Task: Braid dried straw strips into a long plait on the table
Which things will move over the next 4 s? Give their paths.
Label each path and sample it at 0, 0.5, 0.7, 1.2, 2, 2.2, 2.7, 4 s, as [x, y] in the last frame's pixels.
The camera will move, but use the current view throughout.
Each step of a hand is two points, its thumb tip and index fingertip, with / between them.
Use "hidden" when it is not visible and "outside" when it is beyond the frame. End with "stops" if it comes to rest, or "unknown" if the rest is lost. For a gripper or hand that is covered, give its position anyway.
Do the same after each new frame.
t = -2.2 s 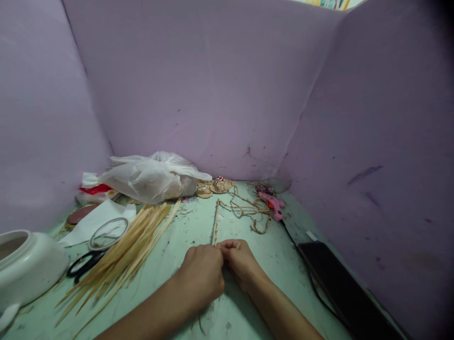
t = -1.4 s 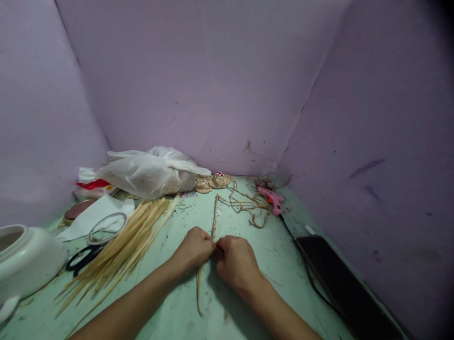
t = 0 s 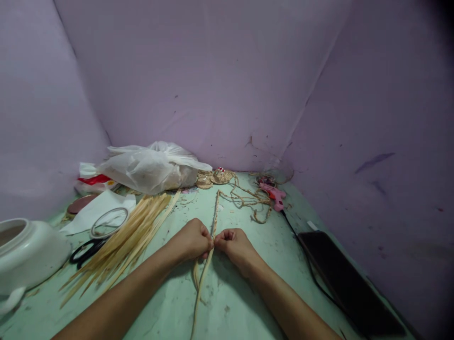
left hand: [208, 248]/[208, 254] [214, 241]/[212, 248] [215, 237]/[215, 242] [212, 249]/[212, 251] stops
right hand: [217, 246]/[217, 248] [218, 246]/[218, 246] [216, 245]/[216, 248] [224, 250]/[221, 252] [221, 238]/[219, 244] [217, 245]/[218, 251] [215, 246]/[212, 249] [210, 290]/[208, 286]

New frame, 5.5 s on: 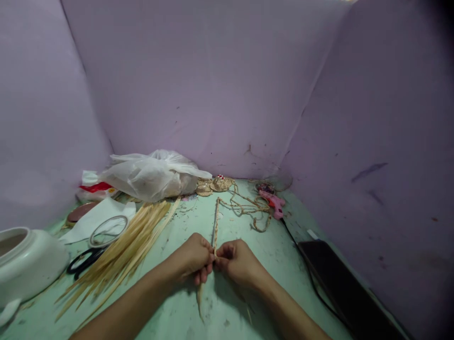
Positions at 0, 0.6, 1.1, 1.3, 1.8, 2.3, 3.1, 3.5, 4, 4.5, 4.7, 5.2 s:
braided straw plait: [216, 235] [217, 241] [215, 247] [213, 248] [214, 244] [215, 241] [219, 242] stops
left hand: [214, 262]/[215, 268] [213, 266]/[211, 269] [214, 268]/[211, 272] [212, 269]/[210, 273] [209, 274]/[210, 279] [219, 288]/[220, 286] [214, 271]/[214, 277] [220, 263]/[219, 272] [218, 267]/[216, 270] [211, 271]/[209, 284] [216, 300]/[221, 280] [222, 269]/[224, 272]
right hand: [216, 263]/[216, 269] [224, 267]/[221, 271] [219, 289]/[217, 296] [233, 254]/[229, 256] [217, 264]/[217, 270] [216, 265]/[218, 268] [228, 269]/[223, 273] [220, 297]/[214, 288] [224, 258]/[216, 263] [217, 262]/[217, 273] [218, 257]/[216, 266] [216, 258]/[219, 269]

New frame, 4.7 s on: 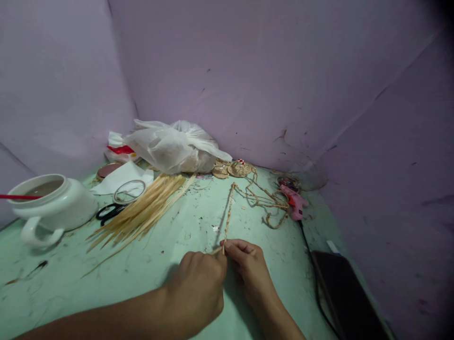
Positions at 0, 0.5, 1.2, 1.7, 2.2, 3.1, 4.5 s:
dried straw strip: hidden hidden hidden hidden hidden [158, 212] [167, 270]
left hand: [214, 280]/[222, 262] [226, 255]/[227, 257] [220, 259]/[218, 263] [224, 258]/[223, 261] [216, 257]/[209, 265] [171, 206]/[174, 207] [204, 251]/[204, 254]
right hand: [224, 243]/[220, 250] [221, 244]/[222, 254] [230, 270]/[226, 267] [240, 244]/[233, 249] [225, 252]/[224, 253] stops

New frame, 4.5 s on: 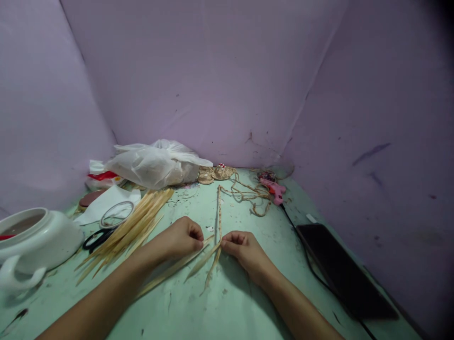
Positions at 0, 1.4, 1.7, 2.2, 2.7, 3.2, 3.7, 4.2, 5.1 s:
dried straw strip: [167, 274] [194, 301] [220, 299] [235, 308] [259, 307] [260, 303] [260, 304] [260, 305] [259, 302]
left hand: [200, 247]/[202, 251] [214, 250]/[213, 256] [218, 249]/[215, 258] [226, 247]/[217, 253] [222, 248]/[220, 252] [218, 250]/[219, 249] [220, 247]/[216, 248] [222, 247]/[217, 249] [218, 249]/[218, 251]
right hand: [219, 242]/[221, 247] [218, 244]/[215, 251] [218, 244]/[213, 254] [215, 242]/[212, 253] [220, 245]/[221, 248] [221, 247]/[223, 248] [219, 247]/[222, 245] [222, 248]/[223, 248] [224, 256]/[224, 265]

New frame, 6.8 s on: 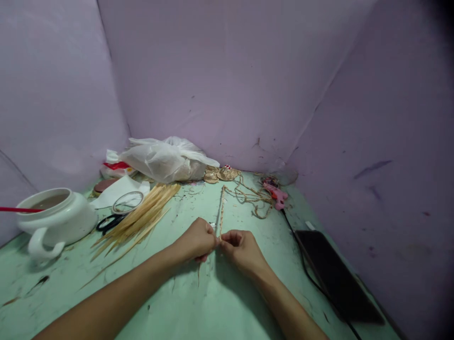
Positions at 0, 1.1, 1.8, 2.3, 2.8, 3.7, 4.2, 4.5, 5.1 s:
dried straw strip: hidden [208, 300] [210, 300] [193, 305] [194, 296] [200, 300] [170, 295] [192, 298] [229, 303]
left hand: [215, 246]/[215, 248] [217, 246]/[216, 248] [213, 244]/[210, 252] [223, 249]/[219, 258] [217, 247]/[215, 250] [220, 250]/[217, 252] [213, 253]/[212, 259] [219, 267]/[219, 269] [226, 248]/[221, 257]
right hand: [219, 243]/[218, 248] [230, 228]/[228, 234] [221, 243]/[222, 247] [221, 242]/[222, 245] [222, 246]/[220, 248] [229, 236]/[229, 250] [222, 249]/[224, 253] [222, 250]/[223, 249] [219, 247]/[222, 249]

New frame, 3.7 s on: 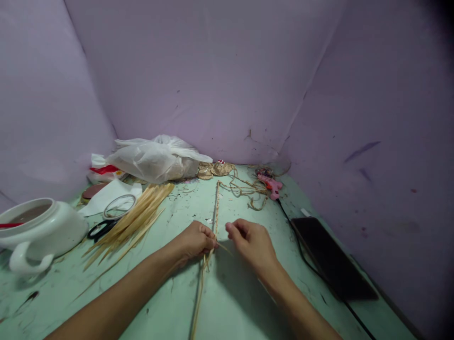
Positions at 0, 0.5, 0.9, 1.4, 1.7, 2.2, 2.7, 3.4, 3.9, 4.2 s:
dried straw strip: [199, 298] [168, 297] [191, 297] [228, 298] [230, 298] [245, 285] [249, 286] [253, 296] [255, 299] [255, 299]
dried straw strip: hidden hidden hidden hidden hidden hidden [141, 219] [171, 279] [162, 293] [181, 293]
left hand: [217, 247]/[214, 249] [210, 250]/[209, 256] [217, 263]/[217, 265] [223, 244]/[218, 253] [213, 248]/[208, 250] [202, 244]/[206, 247] [154, 215]/[157, 217] [204, 247]/[207, 249] [214, 246]/[212, 248] [214, 242]/[211, 245]
right hand: [225, 231]/[226, 245] [219, 245]/[221, 248] [219, 246]/[219, 246] [215, 244]/[219, 245] [221, 246]/[221, 248] [216, 244]/[221, 249] stops

